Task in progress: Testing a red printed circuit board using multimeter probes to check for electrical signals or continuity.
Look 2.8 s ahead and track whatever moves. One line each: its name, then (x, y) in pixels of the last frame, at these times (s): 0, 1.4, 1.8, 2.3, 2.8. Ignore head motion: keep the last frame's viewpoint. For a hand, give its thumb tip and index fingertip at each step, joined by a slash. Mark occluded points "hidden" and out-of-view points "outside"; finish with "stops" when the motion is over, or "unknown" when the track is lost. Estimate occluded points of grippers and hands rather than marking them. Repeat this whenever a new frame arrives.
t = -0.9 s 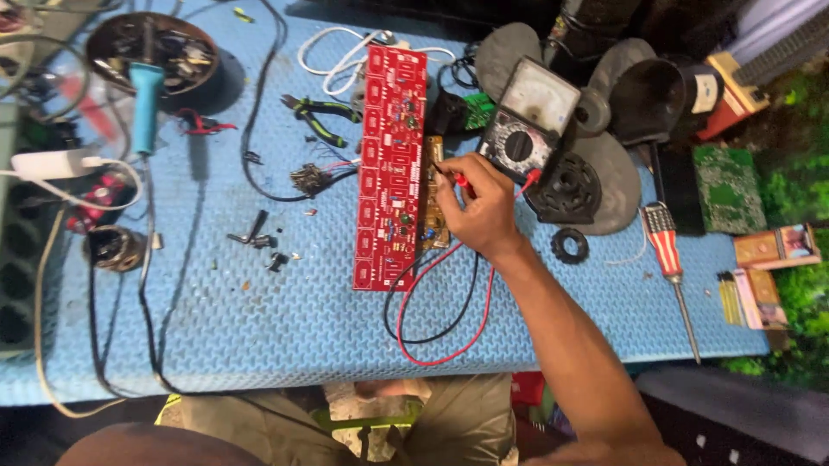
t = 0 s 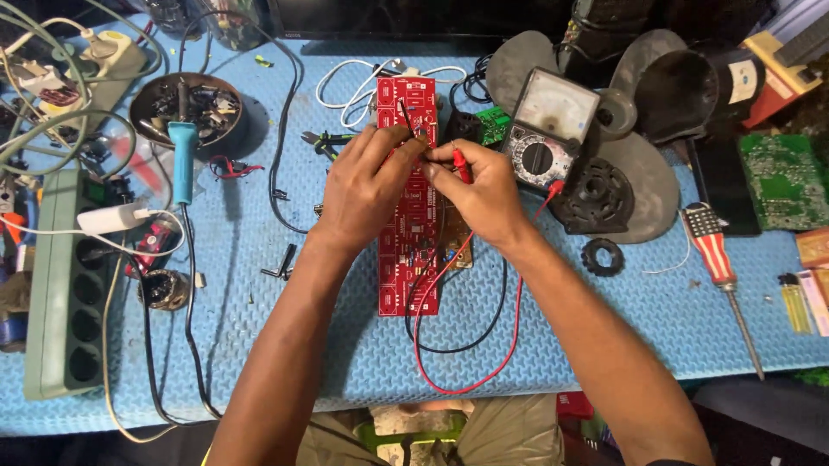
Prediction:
red multimeter probe: (461, 164) (437, 172) (444, 173) stops
black multimeter probe: (411, 124) (377, 167) (385, 168) stops
left hand: (413, 146)/(424, 142) (399, 155)/(401, 148) (405, 160)/(405, 154) stops

